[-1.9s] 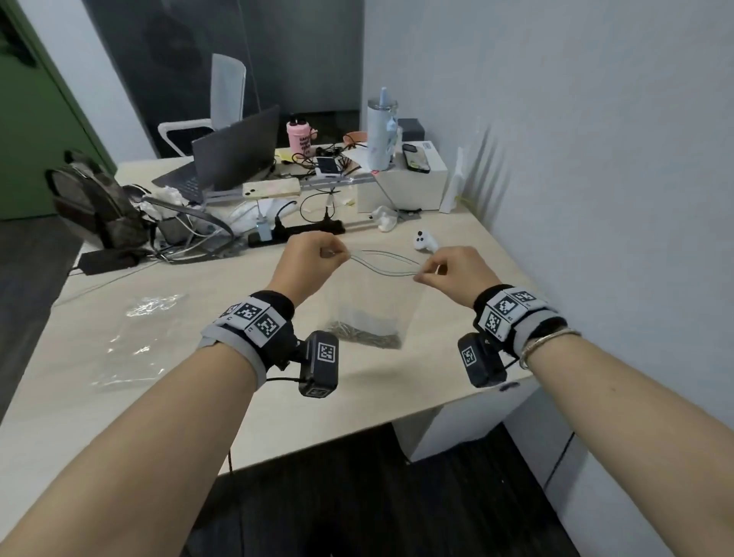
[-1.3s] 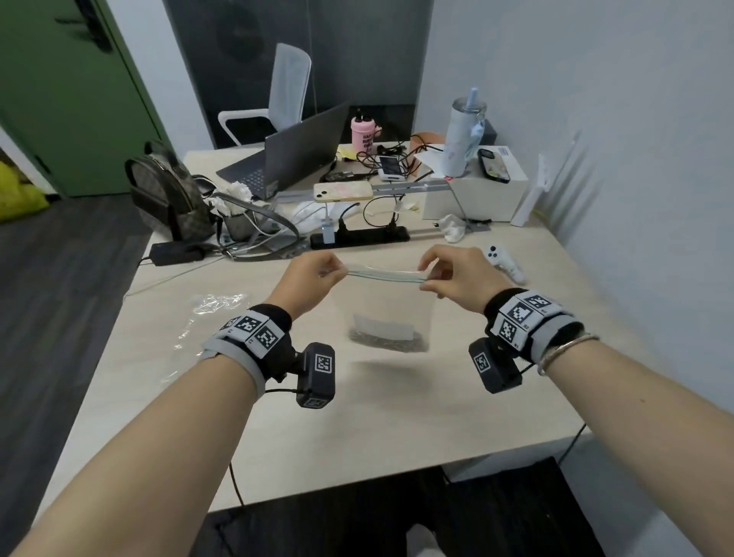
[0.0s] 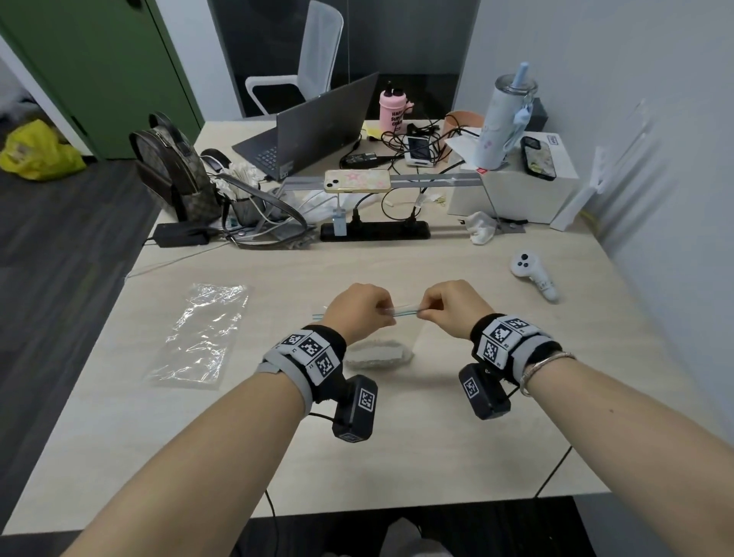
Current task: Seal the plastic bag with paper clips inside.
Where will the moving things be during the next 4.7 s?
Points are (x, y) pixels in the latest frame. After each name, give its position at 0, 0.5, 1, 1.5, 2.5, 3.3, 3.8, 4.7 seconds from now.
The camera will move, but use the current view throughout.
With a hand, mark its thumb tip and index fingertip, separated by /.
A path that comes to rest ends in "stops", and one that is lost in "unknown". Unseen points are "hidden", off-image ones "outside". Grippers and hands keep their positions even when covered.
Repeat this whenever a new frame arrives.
clear zip bag of paper clips: (381, 342) (383, 346) (377, 349) (379, 350) (387, 331) (394, 344) (385, 337) (394, 311)
left hand: (393, 318)/(389, 314) (389, 319)/(386, 318) (366, 318)/(363, 320) (372, 317)/(359, 318) (350, 298)/(353, 300) (350, 329)/(361, 338) (351, 353)/(349, 316) (355, 310)/(360, 312)
right hand: (419, 314)/(420, 316) (400, 317)/(401, 318) (391, 318)/(393, 312) (387, 319)/(396, 321) (432, 301)/(435, 302) (447, 333)/(453, 328) (428, 339)/(414, 318) (418, 313)/(421, 313)

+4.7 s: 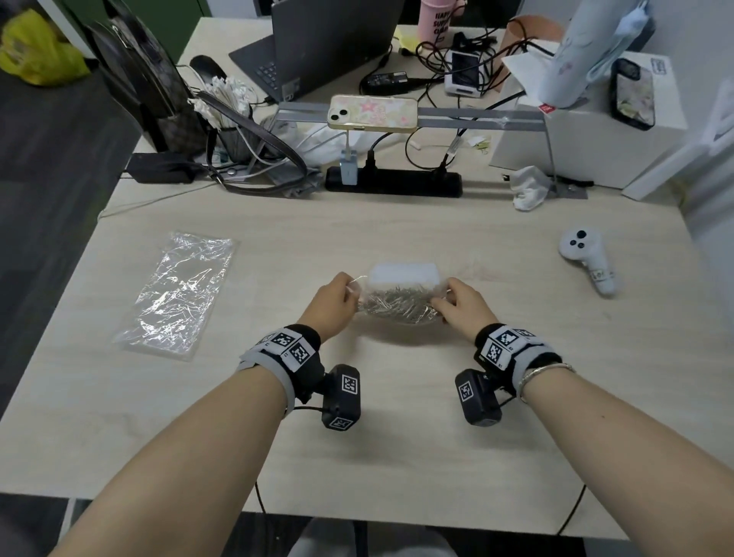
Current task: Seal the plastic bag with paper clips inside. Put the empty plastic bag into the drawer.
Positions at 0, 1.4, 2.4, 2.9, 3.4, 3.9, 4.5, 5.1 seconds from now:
clear zip bag of paper clips: (400, 295) (397, 319) stops
empty clear plastic bag: (178, 293) (182, 295) (251, 338) (277, 354) (278, 343) (279, 307) (361, 349) (575, 521)
left hand: (352, 289)/(358, 292) (182, 352)/(172, 330) (207, 350)/(211, 327) (225, 360)/(237, 334) (214, 357)/(241, 333) (225, 323)/(230, 296) (316, 334)/(323, 318) (582, 521)/(572, 501)
right hand: (431, 299)/(434, 301) (290, 342)/(278, 339) (276, 356)/(272, 357) (293, 364)/(301, 316) (295, 359)/(296, 311) (299, 319)/(297, 297) (398, 350)/(395, 348) (661, 547)/(651, 540)

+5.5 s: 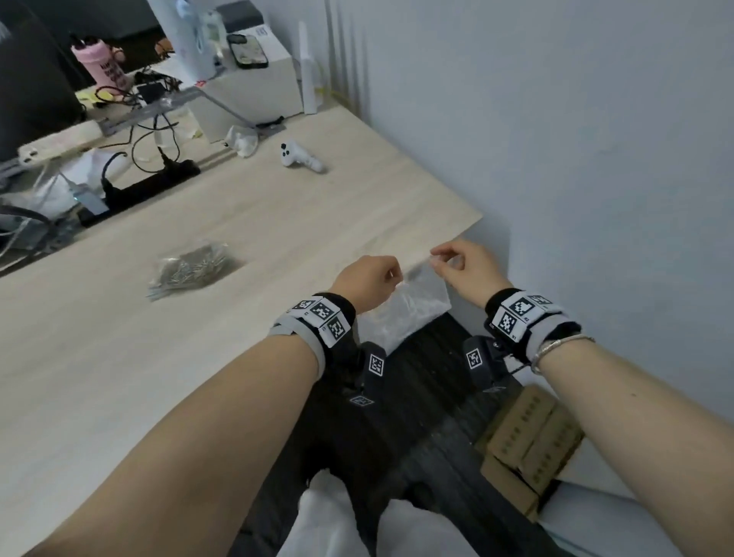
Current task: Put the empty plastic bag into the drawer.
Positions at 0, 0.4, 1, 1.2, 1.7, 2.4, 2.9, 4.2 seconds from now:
empty clear plastic bag: (407, 307) (421, 331) (409, 321) (406, 319) (414, 331) (434, 319) (440, 300) hidden
white desk drawer: (411, 287) (411, 287) (411, 287) (420, 277) (439, 279) (451, 292) (460, 312) (445, 288)
left hand: (396, 277)/(398, 281) (410, 307)/(411, 314) (395, 307)/(390, 311) (394, 308)/(390, 312) (404, 318)/(398, 323) (421, 292)/(418, 298) (425, 303)/(423, 292) (425, 275)/(422, 259)
right hand: (434, 261)/(430, 254) (469, 296)/(467, 300) (426, 277)/(429, 271) (416, 274)/(421, 279) (435, 295)/(443, 301) (475, 309)/(458, 300) (494, 330)/(481, 317) (443, 319)/(442, 302)

